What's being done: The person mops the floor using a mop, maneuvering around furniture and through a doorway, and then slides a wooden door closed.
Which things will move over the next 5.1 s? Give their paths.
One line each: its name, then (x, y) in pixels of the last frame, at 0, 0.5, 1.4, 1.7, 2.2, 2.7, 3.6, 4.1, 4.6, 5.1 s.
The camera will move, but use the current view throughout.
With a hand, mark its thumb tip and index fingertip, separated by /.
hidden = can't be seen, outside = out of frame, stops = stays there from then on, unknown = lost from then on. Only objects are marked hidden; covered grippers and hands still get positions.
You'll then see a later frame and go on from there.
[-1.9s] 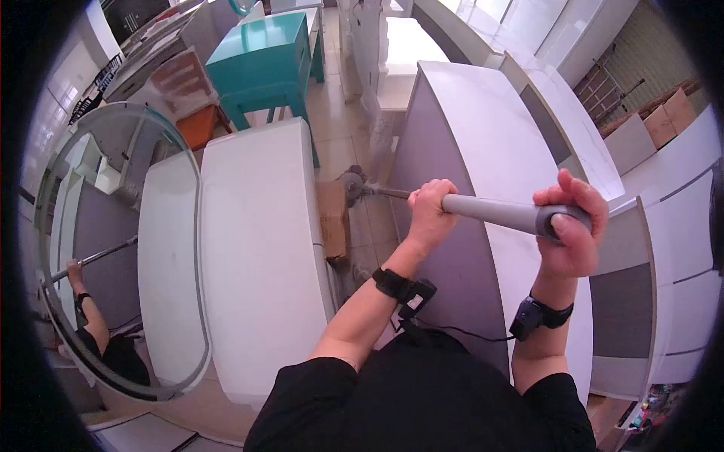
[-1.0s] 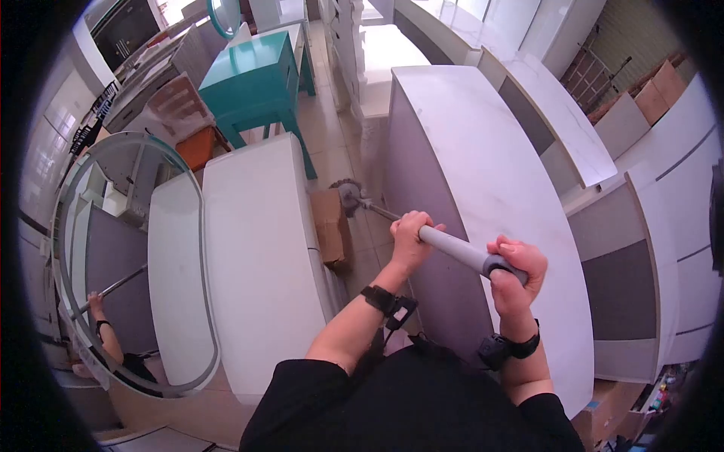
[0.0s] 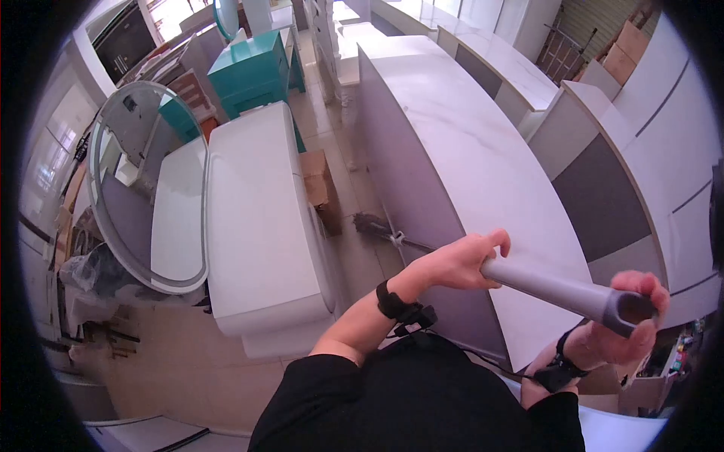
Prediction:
spin mop with gray handle: (486, 267) (423, 251) (377, 285) (389, 343) (387, 430) (372, 336) (335, 394) outside outside (375, 377)
left hand: (495, 280)/(502, 253) (440, 273)/(448, 265) (402, 290)/(393, 285) (423, 342)/(411, 335) (405, 438)/(409, 435) (382, 342)/(392, 333) (360, 391)/(363, 379) outside outside (379, 372)/(385, 370)
right hand: (646, 334)/(656, 283) (499, 314)/(499, 316) (439, 354)/(454, 344) outside/(524, 449) outside (385, 419)/(388, 424) outside unknown

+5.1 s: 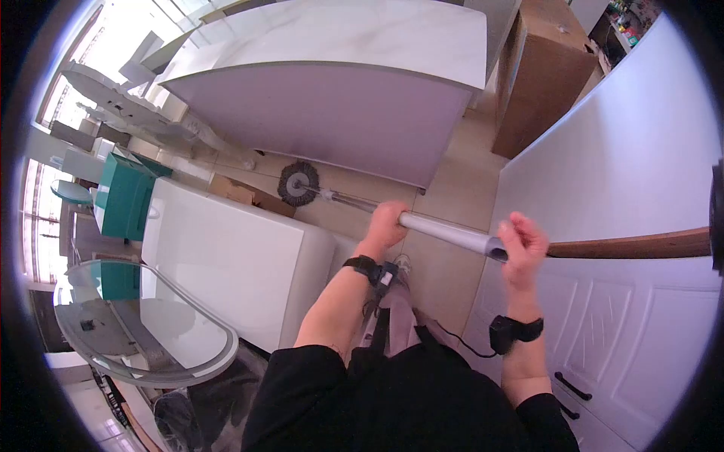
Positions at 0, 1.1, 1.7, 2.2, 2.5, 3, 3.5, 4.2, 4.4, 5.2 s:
spin mop with gray handle: (398, 217) (534, 387) (514, 376) (507, 300) (496, 379) outside (461, 451) (464, 406) (444, 450) outside
left hand: (406, 222)/(407, 214) (534, 384)/(539, 376) (505, 365)/(512, 363) (504, 293)/(506, 279) (498, 358)/(501, 350) outside (469, 430)/(472, 424) (472, 377)/(473, 373) (458, 413)/(461, 406) (453, 448)/(460, 437)
right hand: (504, 227)/(510, 216) outside outside (498, 404)/(507, 398) outside outside outside outside outside outside

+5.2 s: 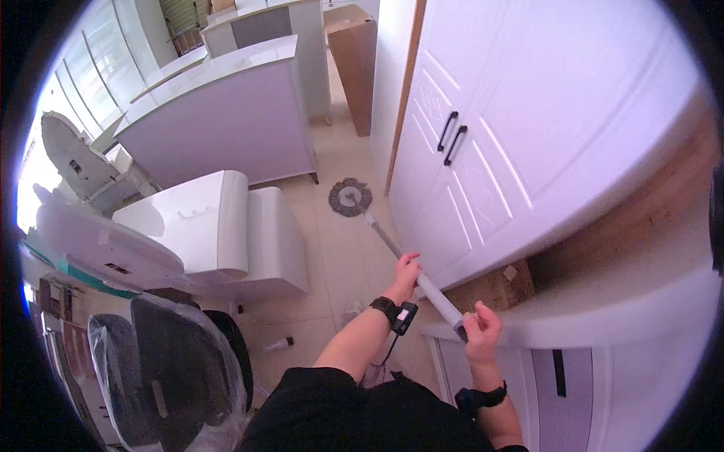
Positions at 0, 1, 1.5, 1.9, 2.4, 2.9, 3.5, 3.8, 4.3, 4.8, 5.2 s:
spin mop with gray handle: (407, 266) (390, 308) (345, 223) (340, 219) (429, 315) (432, 352) (409, 357) (407, 397) (362, 396) (476, 413) (416, 306)
left hand: (421, 267)/(419, 255) (402, 298)/(402, 295) (356, 223)/(356, 222) (348, 219)/(349, 218) (435, 299)/(436, 296) (441, 337)/(444, 331) (417, 338)/(413, 333) (418, 380)/(409, 374) (355, 375)/(351, 374) (464, 392)/(465, 387) (416, 311)/(418, 294)
right hand: (466, 318)/(473, 306) (480, 360)/(487, 349) (404, 255)/(406, 248) (400, 240)/(402, 231) (499, 380)/(509, 368) (536, 393)/(547, 380) (568, 401)/(585, 382) (601, 393)/(620, 365) (466, 415)/(469, 395) outside (455, 384)/(463, 373)

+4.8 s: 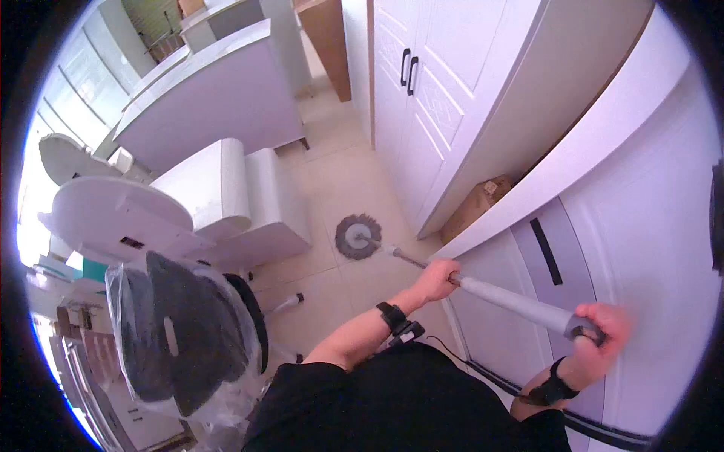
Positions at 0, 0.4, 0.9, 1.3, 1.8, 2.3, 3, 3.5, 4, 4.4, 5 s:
spin mop with gray handle: (458, 279) (395, 204) (406, 248) (484, 387) (487, 384) (428, 264) (461, 362) (478, 363) (490, 386) (452, 367) (428, 307)
white sliding wardrobe door with gray band: (571, 311) (571, 311) (571, 311) (571, 311) (571, 311) (571, 311) (576, 336) (573, 334) (579, 330) stops
left hand: (453, 282)/(453, 276) (400, 220)/(400, 203) (413, 274)/(417, 253) (492, 397)/(496, 388) (501, 387)/(494, 383) (431, 266)/(431, 263) (605, 359)/(618, 327) (606, 328)/(610, 297) (510, 350)/(533, 342) (469, 369)/(462, 365) (458, 322)/(450, 324)
right hand: (578, 339)/(598, 316) (436, 261)/(444, 251) (453, 324)/(455, 317) (550, 450)/(561, 440) (557, 443)/(570, 432) (473, 322)/(475, 309) (490, 407)/(491, 396) (499, 405)/(499, 393) (494, 414)/(493, 402) (480, 417)/(478, 409) (468, 369)/(472, 358)

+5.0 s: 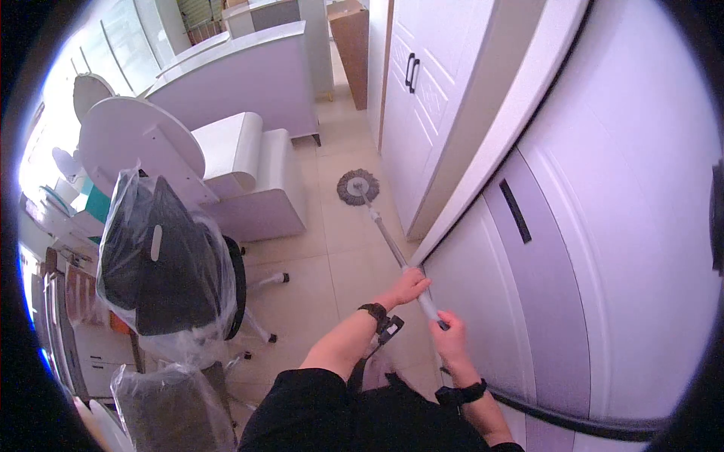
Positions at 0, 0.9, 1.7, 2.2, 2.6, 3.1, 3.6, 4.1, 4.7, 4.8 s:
spin mop with gray handle: (399, 258) (475, 434) (404, 302) (433, 366) outside (426, 435) (325, 360) (284, 325) (337, 312) (361, 322)
left hand: (428, 283)/(421, 288) (497, 426)/(495, 422) (414, 306)/(416, 297) (451, 375)/(450, 363) (485, 437)/(473, 435) (451, 422)/(440, 420) (352, 345)/(348, 343) (301, 302)/(308, 306) (357, 291)/(360, 294) (379, 294)/(380, 300)
right hand: (432, 323)/(439, 315) outside (430, 364)/(431, 362) (466, 423)/(464, 421) outside outside (400, 416)/(405, 408) (340, 356)/(343, 344) (422, 356)/(432, 340) (447, 380)/(460, 366)

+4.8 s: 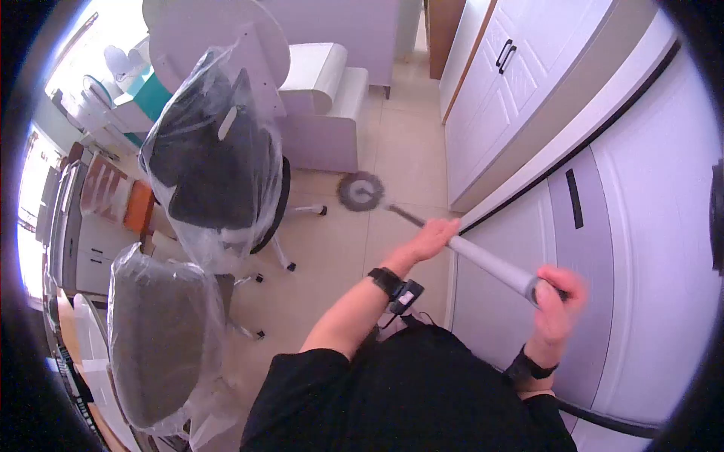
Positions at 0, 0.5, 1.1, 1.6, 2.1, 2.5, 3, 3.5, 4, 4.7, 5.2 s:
spin mop with gray handle: (447, 237) (450, 307) (345, 312) (397, 430) outside outside (280, 424) outside outside outside outside
left hand: (456, 224)/(449, 234) (474, 287)/(459, 296) (356, 288)/(358, 291) (409, 397)/(407, 395) (413, 442)/(409, 437) (382, 450)/(375, 445) (290, 380)/(299, 378) (288, 415)/(293, 409) (299, 435)/(305, 429) (343, 449)/(345, 443) (436, 440)/(439, 429)
right hand: (541, 288)/(553, 276) (602, 355)/(619, 334) (409, 374)/(413, 370) outside outside outside outside outside outside outside outside

